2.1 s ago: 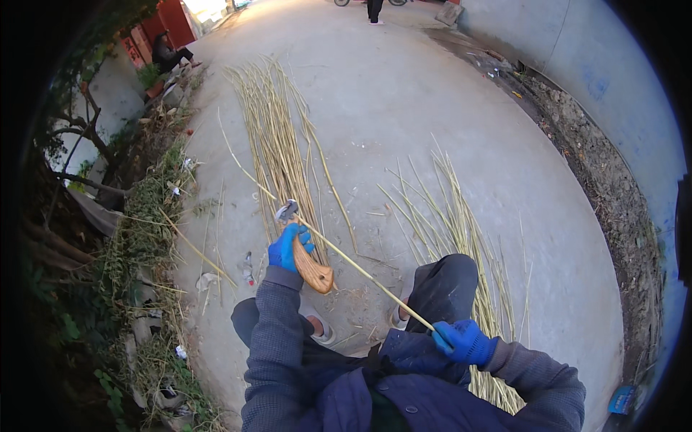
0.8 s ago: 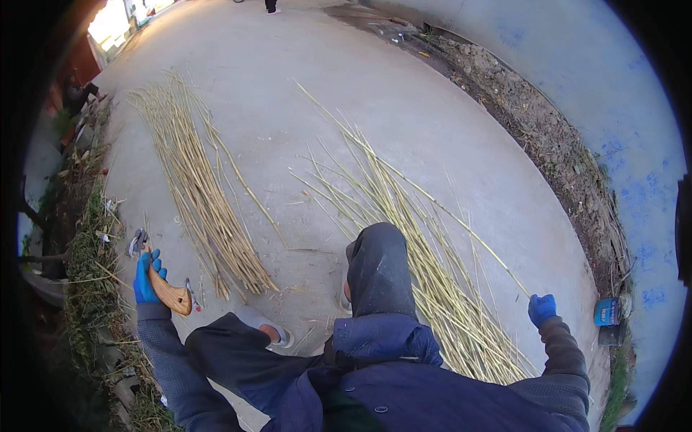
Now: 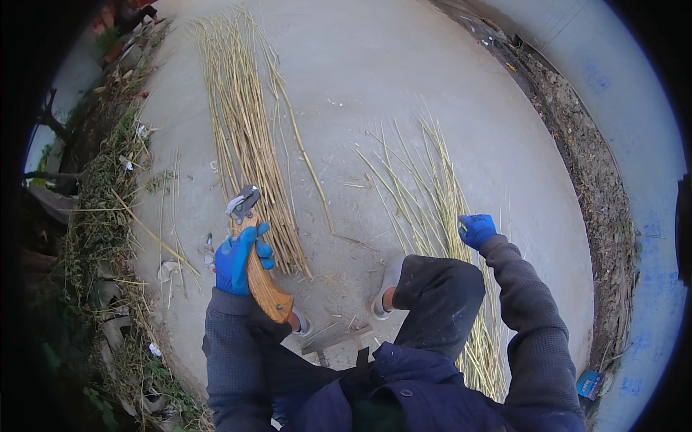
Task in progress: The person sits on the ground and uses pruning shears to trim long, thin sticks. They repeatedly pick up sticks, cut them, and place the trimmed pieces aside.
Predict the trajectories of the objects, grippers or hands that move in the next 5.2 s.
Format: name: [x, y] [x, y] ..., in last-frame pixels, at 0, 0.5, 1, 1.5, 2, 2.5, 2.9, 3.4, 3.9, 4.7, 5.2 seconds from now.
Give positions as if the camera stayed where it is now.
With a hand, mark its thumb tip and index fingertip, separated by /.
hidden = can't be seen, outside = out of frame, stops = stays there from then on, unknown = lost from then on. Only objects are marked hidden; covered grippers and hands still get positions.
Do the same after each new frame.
wooden-handled cutting tool: [254, 259] [243, 270] [246, 269] [243, 271] [243, 265] [249, 288] [305, 393] [301, 393] [306, 393] [301, 392] [320, 403]
thick long yellow stick: [299, 143] [279, 116] [280, 108] [149, 115] hidden [247, 423] [264, 242] [237, 203] [261, 180] [247, 205] [255, 269]
left hand: [250, 228]/[261, 227] [245, 266]/[255, 268] [248, 261]/[258, 263] [238, 247]/[250, 244] [235, 240]/[245, 238] [245, 265]/[254, 263] [314, 391]/[321, 383] [314, 394]/[314, 382] [319, 396]/[318, 385] [312, 393]/[311, 382] [331, 409]/[324, 395]
right hand: [460, 232]/[463, 225] [331, 218]/[341, 213] [342, 216]/[345, 215] [391, 217]/[387, 219] [443, 321]/[441, 308] [380, 312]/[373, 311] [316, 272]/[315, 277] [264, 266]/[268, 269] [265, 251]/[272, 260] [268, 291]/[276, 287] [310, 335]/[301, 320]

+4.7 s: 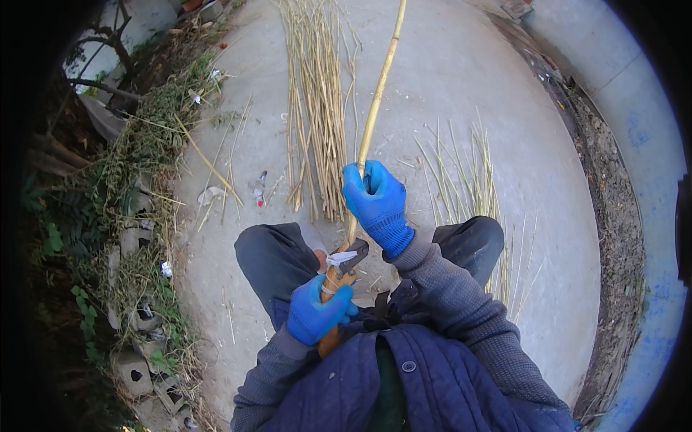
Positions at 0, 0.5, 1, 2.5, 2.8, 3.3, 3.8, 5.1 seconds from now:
wooden-handled cutting tool: [335, 289] [349, 306] [340, 280] [443, 140] [489, 209] [461, 171] [471, 219] [380, 137]
thick long yellow stick: [382, 84] [395, 98] [395, 70] [430, 64] [480, 49] [454, 84] [486, 138] [437, 220]
left hand: [348, 289]/[348, 283] [359, 313]/[355, 300] [353, 291]/[342, 285] [462, 111]/[458, 119] [506, 195]/[502, 196] [483, 145]/[475, 149] [487, 196]/[482, 196] [390, 110]/[390, 113]
right hand: [349, 172]/[353, 176] [377, 208]/[370, 199] [403, 78]/[363, 95] [474, 333]/[476, 327] [506, 284]/[509, 266] [479, 344]/[483, 333] [495, 270]/[495, 256] [489, 362]/[492, 348]

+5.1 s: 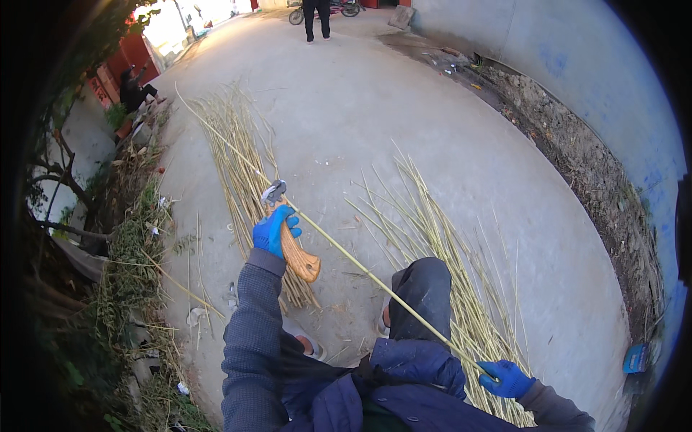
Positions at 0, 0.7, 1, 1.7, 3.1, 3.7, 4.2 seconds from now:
wooden-handled cutting tool: [288, 234] [242, 226] [191, 227] [263, 276] [232, 281] [238, 286] [256, 293]
thick long yellow stick: [373, 278] [374, 287] [424, 295] [519, 305] hidden hidden hidden
thin crooked pale stick: [281, 176] [281, 176] [281, 176] [281, 176] [265, 191] [196, 173] [194, 200]
left hand: [284, 208]/[288, 209] [233, 203]/[235, 201] [184, 205]/[187, 203] [262, 254]/[266, 253] [237, 277]/[244, 283] [235, 272]/[242, 272] [255, 273]/[259, 274]
right hand: [481, 378]/[479, 364] [506, 381]/[509, 380] [539, 387]/[539, 389] [509, 347]/[510, 349] [314, 259]/[321, 255] [342, 248]/[342, 256] [378, 284]/[372, 293]

